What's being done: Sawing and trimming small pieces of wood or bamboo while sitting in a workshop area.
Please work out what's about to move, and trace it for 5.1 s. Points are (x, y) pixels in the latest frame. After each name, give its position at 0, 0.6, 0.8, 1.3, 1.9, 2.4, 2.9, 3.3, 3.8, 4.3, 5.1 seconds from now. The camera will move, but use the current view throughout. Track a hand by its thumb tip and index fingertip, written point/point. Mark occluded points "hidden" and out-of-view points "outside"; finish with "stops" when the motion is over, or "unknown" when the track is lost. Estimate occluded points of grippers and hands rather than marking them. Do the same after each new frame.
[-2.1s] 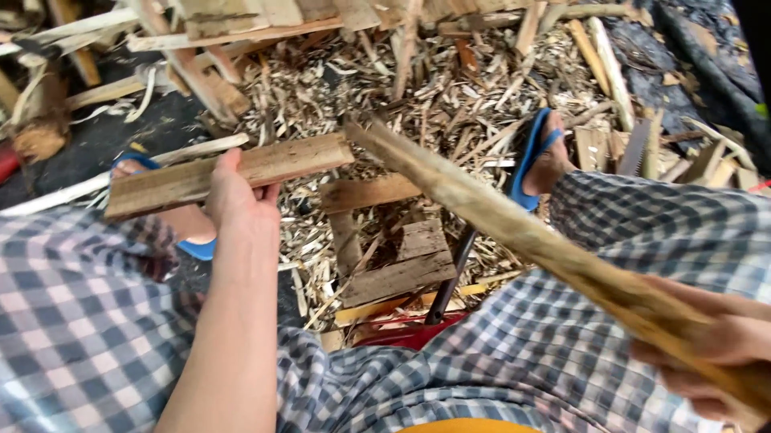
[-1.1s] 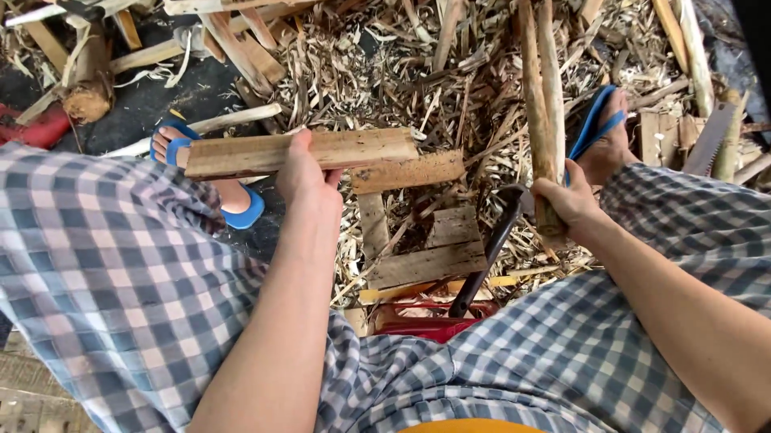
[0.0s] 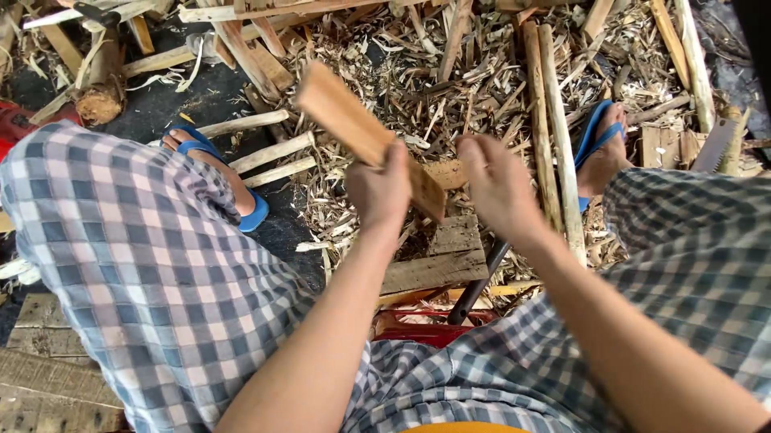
short flat wooden plank: (371, 142) (429, 148) (431, 145) (449, 139) (449, 145) (438, 178) (441, 185) (442, 184) (432, 193) (436, 200) (425, 202)
left hand: (408, 141)/(399, 156) (461, 147)/(452, 166) (473, 143)/(455, 159) (478, 152)/(463, 167) (470, 155)/(464, 165) (402, 86)/(421, 99) (404, 105)/(416, 104) (407, 95)/(421, 99) (387, 113)/(403, 109) (386, 127)/(404, 120) (369, 125)/(380, 121)
right hand: (467, 146)/(460, 143) (470, 136)/(460, 190) (474, 133)/(462, 188) (482, 131)/(462, 181) (474, 137)/(457, 182) (469, 162)/(451, 203) (473, 168)/(454, 209) (464, 171)/(451, 210) (448, 184)/(440, 217) (450, 168)/(437, 205) (420, 168)/(416, 185)

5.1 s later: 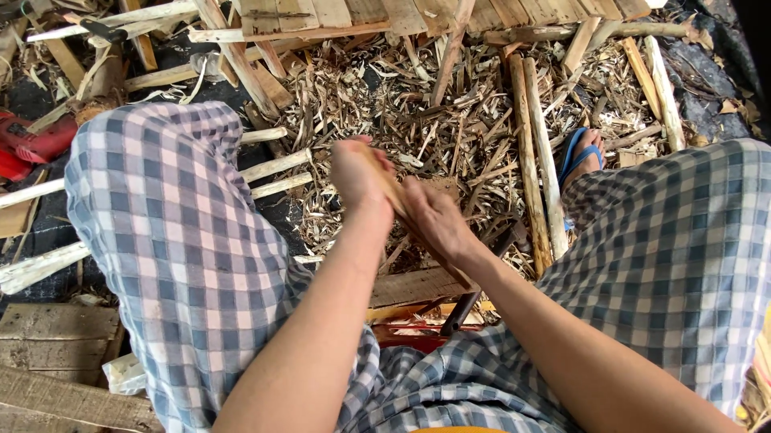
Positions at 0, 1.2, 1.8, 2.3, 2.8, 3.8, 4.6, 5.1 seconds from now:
short flat wooden plank: (410, 214) (404, 218) (411, 208) (410, 203) (412, 201) (416, 209) (429, 221) (433, 222)
left hand: (356, 140)/(366, 137) (350, 141)/(366, 139) (379, 128)/(388, 120) (395, 131)/(393, 123) (400, 133)/(401, 119) (398, 137)/(407, 137) (407, 189)/(392, 171) (415, 206)/(392, 182)
right hand: (404, 181)/(401, 198) (379, 219)/(388, 189) (393, 220)/(406, 182) (395, 221)/(404, 178) (402, 224)/(405, 180) (406, 230)/(411, 187) (408, 239)/(426, 205) (418, 238)/(429, 208)

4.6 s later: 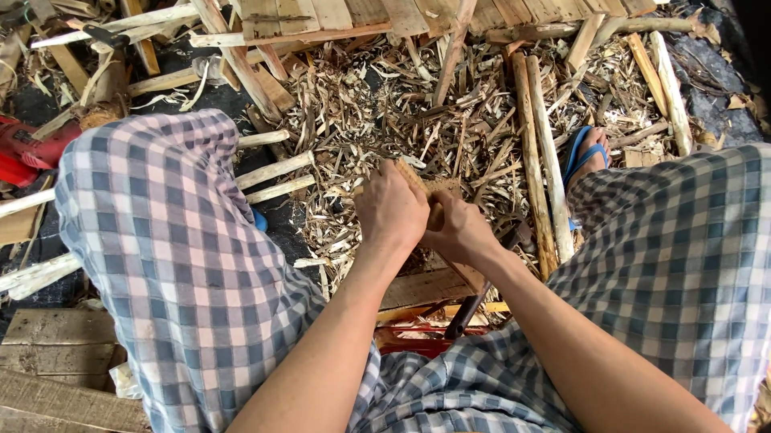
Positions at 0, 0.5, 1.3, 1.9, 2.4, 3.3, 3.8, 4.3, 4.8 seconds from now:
short flat wooden plank: (431, 221) (435, 222) (428, 224) (416, 220) (347, 196) (355, 199) (360, 197) stops
left hand: (409, 189)/(393, 171) (417, 206)/(393, 182) (405, 206)/(401, 200) (388, 196)/(385, 191) (289, 194)/(282, 200) (297, 194)/(286, 198) (302, 191)/(293, 196) (309, 190)/(303, 193) (327, 202)/(297, 204)
right hand: (410, 239)/(428, 205) (420, 238)/(431, 208) (422, 252)/(428, 220) (415, 247)/(420, 205) (436, 242)/(447, 201) (413, 247)/(403, 196) (412, 243)/(409, 194) (436, 230)/(414, 196) (446, 223)/(417, 199)

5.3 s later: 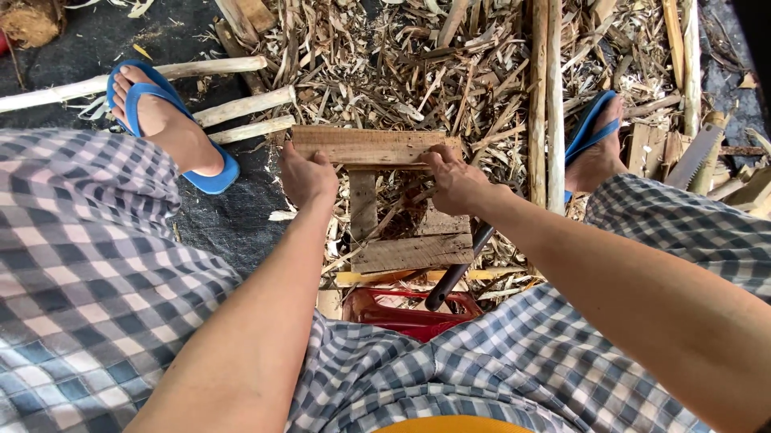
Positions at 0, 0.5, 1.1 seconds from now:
left hand: (323, 156)/(296, 145) (315, 160)/(302, 152) (292, 150)/(288, 148)

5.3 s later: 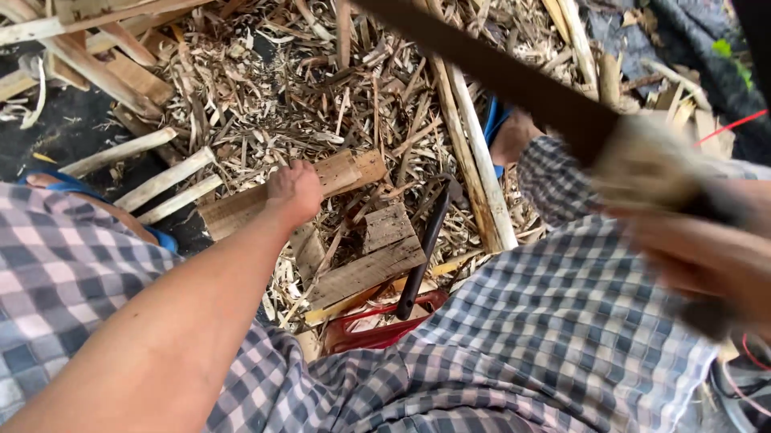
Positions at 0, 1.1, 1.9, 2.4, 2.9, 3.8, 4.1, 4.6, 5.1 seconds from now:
short flat wooden plank: (279, 195) (285, 187) (264, 190) (272, 192) (262, 185) (275, 191) stops
hand saw with black and white handle: (590, 130) (417, 171) (390, 189) (380, 202) (375, 223) (369, 219) stops
left hand: (302, 191)/(299, 176) (295, 160)/(303, 148) (266, 175)/(252, 186) (262, 172)/(265, 165) (293, 181)/(280, 167) (220, 218)/(213, 216) (209, 228)/(209, 222) (208, 226)/(210, 223) (202, 219)/(206, 210)
right hand: (596, 221)/(600, 214) (445, 232)/(437, 238) (411, 247)/(416, 261) (401, 257)/(403, 268) (399, 279)/(402, 278) (396, 279)/(404, 272) (400, 280)/(406, 273) (403, 282)/(407, 278) (400, 280)/(408, 280)

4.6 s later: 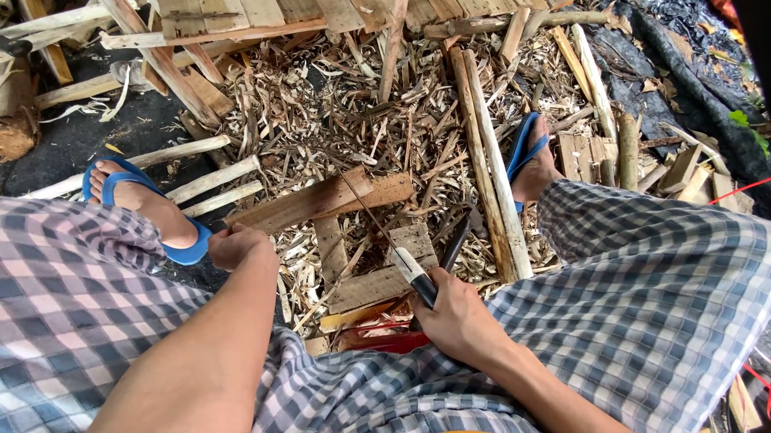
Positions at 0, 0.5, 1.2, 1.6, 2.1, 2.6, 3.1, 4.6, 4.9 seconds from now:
hand saw with black and white handle: (390, 243) (390, 243) (391, 240) (392, 239) (401, 247) (403, 246) (412, 241) (406, 241) (405, 241)
left hand: (230, 233)/(232, 230) (227, 226)/(231, 217) (230, 223)/(230, 214) (232, 220)/(227, 216) (277, 181)/(266, 174) (316, 203)/(322, 186) (341, 205)/(328, 175) (349, 206)/(321, 171) (240, 178)/(227, 172)

